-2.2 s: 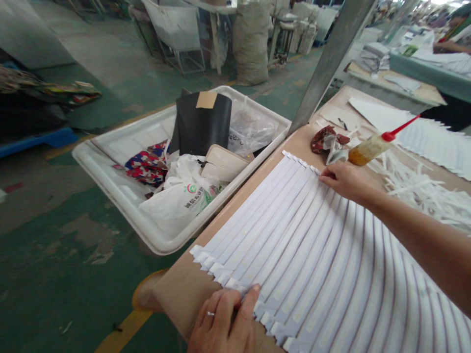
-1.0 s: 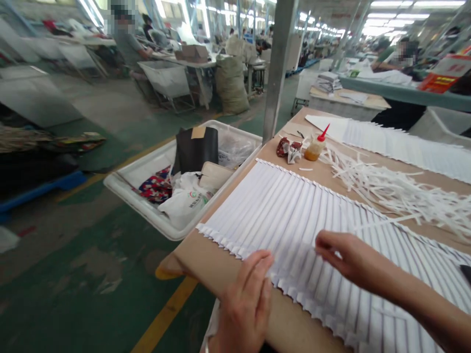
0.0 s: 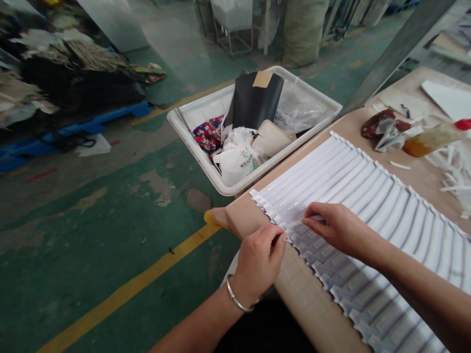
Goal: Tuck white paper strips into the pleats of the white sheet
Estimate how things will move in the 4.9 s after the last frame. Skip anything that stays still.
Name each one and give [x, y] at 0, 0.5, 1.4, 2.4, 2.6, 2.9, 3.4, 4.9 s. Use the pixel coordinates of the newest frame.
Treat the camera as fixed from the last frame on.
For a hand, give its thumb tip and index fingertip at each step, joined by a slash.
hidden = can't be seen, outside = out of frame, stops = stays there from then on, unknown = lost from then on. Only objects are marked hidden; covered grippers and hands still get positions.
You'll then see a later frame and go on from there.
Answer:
white paper strip: [346, 235] [334, 220] [329, 188] [322, 188] [323, 185] [322, 186] [322, 185] hidden
left hand: [285, 237]/[287, 242] [284, 232]/[290, 224] [283, 228]/[292, 218] [281, 225]/[292, 215] [280, 226]/[291, 215] [280, 225]/[292, 215] [277, 228]/[290, 216] [294, 236]/[300, 230]
right hand: [306, 222]/[308, 226] [306, 211]/[308, 214] [343, 179]/[347, 181] [353, 163]/[356, 164] [358, 158]/[360, 161] [358, 157]/[362, 160] [360, 156]/[360, 160] [459, 269]/[456, 268]

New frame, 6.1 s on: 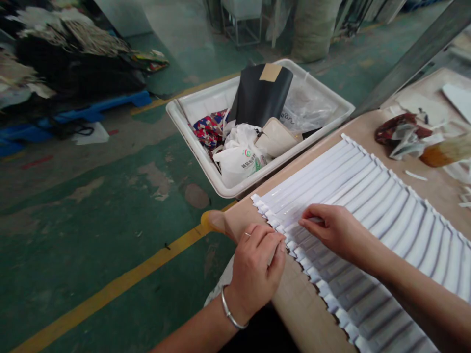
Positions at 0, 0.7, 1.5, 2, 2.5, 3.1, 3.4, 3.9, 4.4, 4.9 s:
white paper strip: [331, 229] [330, 216] [328, 192] [324, 190] [323, 186] [322, 187] hidden hidden hidden hidden
white paper strip: hidden hidden hidden hidden hidden hidden hidden outside [470, 330] [396, 298]
left hand: [282, 244]/[288, 244] [284, 233]/[292, 221] [280, 230]/[292, 218] [280, 229]/[292, 217] [277, 231]/[291, 218] [275, 232]/[289, 218] [280, 229]/[287, 219] [285, 228]/[287, 220] [372, 315]/[408, 303] [320, 294]/[318, 304]
right hand: [302, 223]/[305, 229] [305, 211]/[309, 216] [344, 180]/[345, 184] [350, 172]/[352, 174] [367, 157]/[368, 160] [368, 156]/[370, 159] [443, 169]/[440, 173] outside [434, 302]/[428, 309] [400, 303]/[396, 304]

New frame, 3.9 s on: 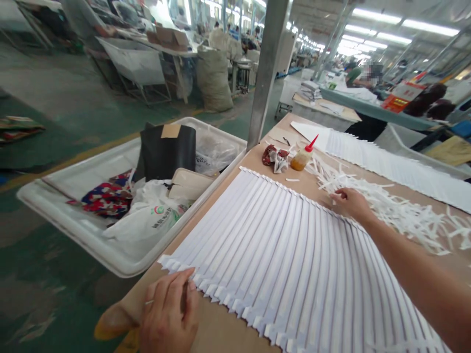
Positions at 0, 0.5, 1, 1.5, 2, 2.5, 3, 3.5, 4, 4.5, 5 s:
white paper strip: [343, 197] [325, 282] [286, 291] [236, 271] [238, 262] [238, 253] [228, 219] [227, 219] [228, 213] [229, 214] hidden
left hand: [194, 281]/[195, 271] [253, 326]/[269, 296] [232, 335]/[236, 347] [205, 294]/[210, 302] [174, 297]/[183, 291] [189, 284]/[197, 266] [186, 283]/[196, 265] [185, 283]/[195, 263] [182, 284]/[195, 262] [184, 286]/[195, 263] [184, 282]/[186, 267]
right hand: [333, 197]/[335, 197] [307, 275]/[309, 282] [291, 292]/[296, 293] [214, 283]/[222, 289] [210, 246]/[218, 249] [212, 245]/[220, 247] [240, 203]/[248, 204] [242, 202]/[246, 203] [256, 180]/[260, 180] [257, 179]/[260, 180] [298, 173]/[300, 174]

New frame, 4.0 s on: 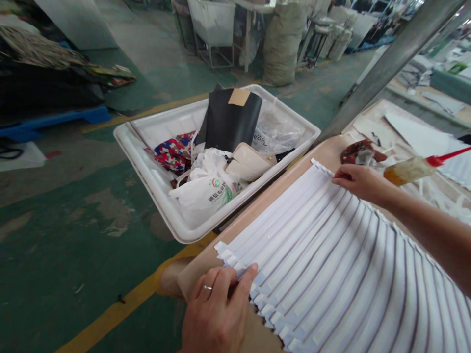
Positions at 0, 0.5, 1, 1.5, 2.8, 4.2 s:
white paper strip: hidden hidden hidden outside [309, 264] [288, 217]
left hand: [241, 288]/[257, 266] [241, 288]/[256, 266] [244, 287]/[248, 270] [248, 294]/[243, 289] [237, 289]/[244, 285] [236, 277]/[249, 258]
right hand: [333, 182]/[337, 183] [333, 181]/[335, 183] [414, 196]/[413, 197] [464, 264]/[460, 263] [264, 254]/[269, 258] [303, 203]/[307, 206]

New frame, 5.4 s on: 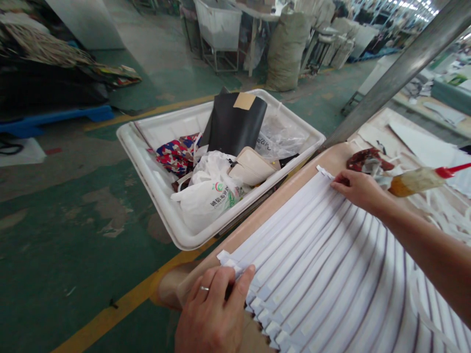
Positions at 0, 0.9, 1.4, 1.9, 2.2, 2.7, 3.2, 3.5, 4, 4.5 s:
white paper strip: hidden [441, 314] outside [360, 336] [300, 273] [286, 249] [291, 231] [290, 221] [289, 218] [287, 216]
left hand: [237, 289]/[254, 268] [246, 303]/[250, 287] outside [281, 339]/[284, 347] [242, 301]/[249, 302] [233, 296]/[243, 279] [238, 285]/[248, 266] [236, 283]/[248, 264] [234, 284]/[248, 263] [230, 283]/[246, 263]
right hand: [333, 184]/[335, 187] [418, 299]/[435, 320] outside [300, 336]/[293, 333] [269, 277]/[273, 278] [270, 249]/[277, 250] [283, 232]/[290, 235] [310, 204]/[314, 207] [308, 200]/[313, 202] [327, 181]/[328, 183]

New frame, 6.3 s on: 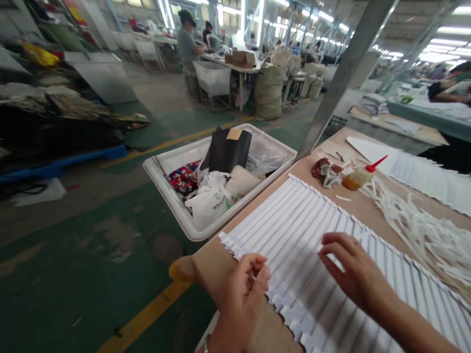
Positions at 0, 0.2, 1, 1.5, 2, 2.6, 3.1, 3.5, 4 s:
white paper strip: [336, 261] [317, 260] [258, 230] [255, 219] [261, 209] [261, 205] stops
left hand: [262, 265]/[263, 267] [272, 273]/[277, 295] [226, 248]/[228, 251] [226, 244]/[232, 236] [228, 243]/[235, 234] [226, 242]/[233, 232] stops
right hand: [327, 255]/[325, 255] [284, 298]/[278, 302] [244, 234]/[250, 240] [245, 223]/[250, 227] [259, 213]/[265, 216] [276, 195]/[280, 197] [282, 190]/[285, 191] [290, 181]/[293, 182] [300, 174]/[301, 175]

